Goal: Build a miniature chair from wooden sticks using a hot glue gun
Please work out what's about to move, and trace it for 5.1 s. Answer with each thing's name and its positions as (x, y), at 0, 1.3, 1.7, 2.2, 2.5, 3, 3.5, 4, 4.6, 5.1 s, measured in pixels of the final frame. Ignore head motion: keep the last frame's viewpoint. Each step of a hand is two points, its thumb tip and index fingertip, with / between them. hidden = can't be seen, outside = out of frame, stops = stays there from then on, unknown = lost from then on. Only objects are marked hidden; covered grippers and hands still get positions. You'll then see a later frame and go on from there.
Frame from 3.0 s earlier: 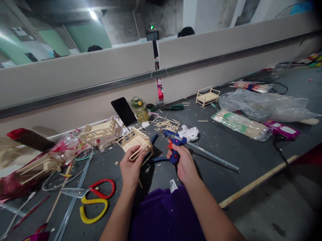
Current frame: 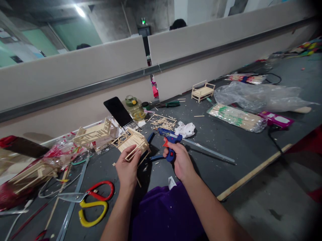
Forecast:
miniature wooden stick chair: (131, 143) (131, 143) (132, 143) (132, 143) (132, 143) (131, 143) (131, 143) (132, 143) (131, 146) (125, 150)
left hand: (142, 150)/(136, 146) (142, 150)/(136, 146) (143, 151)/(136, 146) (142, 150)/(136, 145) (142, 150)/(136, 145) (142, 150)/(136, 146) (142, 150)/(136, 146) (140, 151)/(134, 145) (136, 164)/(134, 151) (118, 175)/(118, 173)

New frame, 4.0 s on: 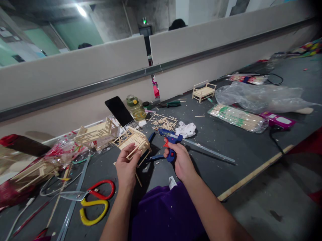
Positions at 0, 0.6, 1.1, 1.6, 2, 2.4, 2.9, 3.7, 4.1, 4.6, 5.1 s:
blue hot glue gun: (172, 137) (171, 137) (169, 139) (170, 138) (164, 141) (160, 147) (154, 151) (162, 143) (162, 143) (165, 142) (162, 145)
miniature wooden stick chair: (133, 143) (132, 145) (124, 150) stops
small wooden piece: (114, 163) (115, 167) (115, 169) (111, 163) (113, 160) (112, 158) (113, 159) (112, 159) (147, 162) (150, 159) (146, 162)
left hand: (141, 151)/(135, 144) (137, 163)/(135, 150) (118, 175)/(119, 172) (118, 164)/(116, 162) (119, 160)/(117, 158) (119, 160)/(119, 154) (121, 159)/(118, 154) (118, 159)/(118, 156) (148, 165)/(151, 160) (145, 163)/(144, 158) (148, 165)/(151, 161)
right hand: (168, 142)/(167, 143) (167, 143)/(165, 140) (166, 144)/(165, 140) (170, 142)/(165, 141) (163, 148)/(158, 150) (157, 157)/(153, 161) (154, 161)/(150, 164) (162, 151)/(157, 156) (152, 157)/(154, 154) (153, 156)/(156, 152) (151, 159)/(155, 156)

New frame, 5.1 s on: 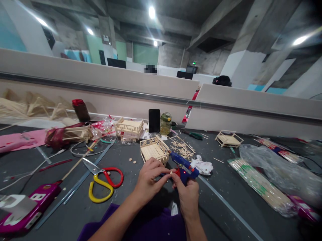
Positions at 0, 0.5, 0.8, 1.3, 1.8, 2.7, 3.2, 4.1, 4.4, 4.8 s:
blue hot glue gun: (185, 166) (183, 167) (183, 167) (183, 168) (178, 168) (180, 169) (177, 173) stops
small wooden piece: (171, 173) (170, 173) (168, 170) (156, 157) (154, 156) (149, 153) (150, 156) stops
left hand: (170, 176)/(173, 174) (169, 175)/(170, 174) (167, 169)/(168, 171) (156, 159)/(156, 159) (154, 158)/(154, 157) (149, 155)/(147, 154) (150, 157)/(146, 160) (151, 158)/(148, 161) (152, 157)/(151, 160) (153, 158)/(153, 157)
right hand: (172, 173)/(174, 172) (172, 172)/(172, 171) (173, 172)/(172, 172) (175, 174)/(172, 175) (171, 175)/(168, 179) (173, 177)/(169, 176) (170, 180)/(167, 180) stops

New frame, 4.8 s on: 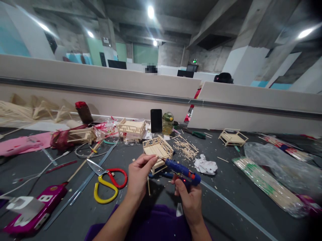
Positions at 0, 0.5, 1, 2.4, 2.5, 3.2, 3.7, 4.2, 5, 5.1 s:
left hand: (157, 158)/(157, 157) (156, 160)/(158, 156) (157, 160)/(158, 157) (157, 158)/(156, 156) (156, 157)/(156, 156) (154, 158)/(152, 161) stops

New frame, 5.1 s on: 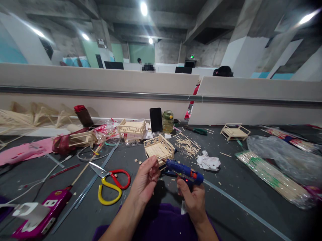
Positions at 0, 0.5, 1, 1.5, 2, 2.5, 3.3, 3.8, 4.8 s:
blue hot glue gun: (186, 173) (185, 173) (185, 172) (185, 171) (201, 166) stops
small wooden piece: (157, 157) (157, 157) (157, 157) (157, 156) (161, 158) (164, 160) stops
left hand: (157, 158)/(154, 162) (157, 158)/(154, 163) (157, 157)/(155, 163) (158, 158)/(155, 161) (160, 161)/(161, 158) (164, 164)/(167, 162) (164, 162)/(165, 162) stops
right hand: (178, 181)/(178, 180) (179, 180)/(178, 178) (178, 181)/(178, 178) (179, 179)/(178, 180) (193, 171)/(186, 172) (193, 170)/(185, 171) (192, 170)/(183, 171) stops

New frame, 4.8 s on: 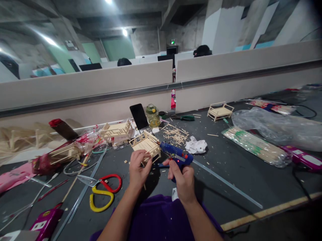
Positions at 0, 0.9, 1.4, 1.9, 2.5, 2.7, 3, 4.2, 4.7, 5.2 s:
blue hot glue gun: (178, 155) (183, 151) (197, 142) (198, 143) (201, 146) stops
left hand: (151, 158)/(151, 157) (151, 159)/(152, 157) (150, 159)/(151, 157) (149, 159)/(150, 157) (149, 158)/(150, 157) (150, 159)/(150, 157) (150, 159)/(150, 157) (150, 159)/(151, 157) (149, 158)/(149, 154) (150, 157)/(142, 146)
right hand: (171, 160)/(165, 163) (177, 157)/(170, 158) (193, 139)/(194, 142) (198, 147)/(203, 147) (156, 159)/(153, 159) (157, 159)/(152, 157) (156, 160)/(152, 157) (154, 161)/(151, 156) stops

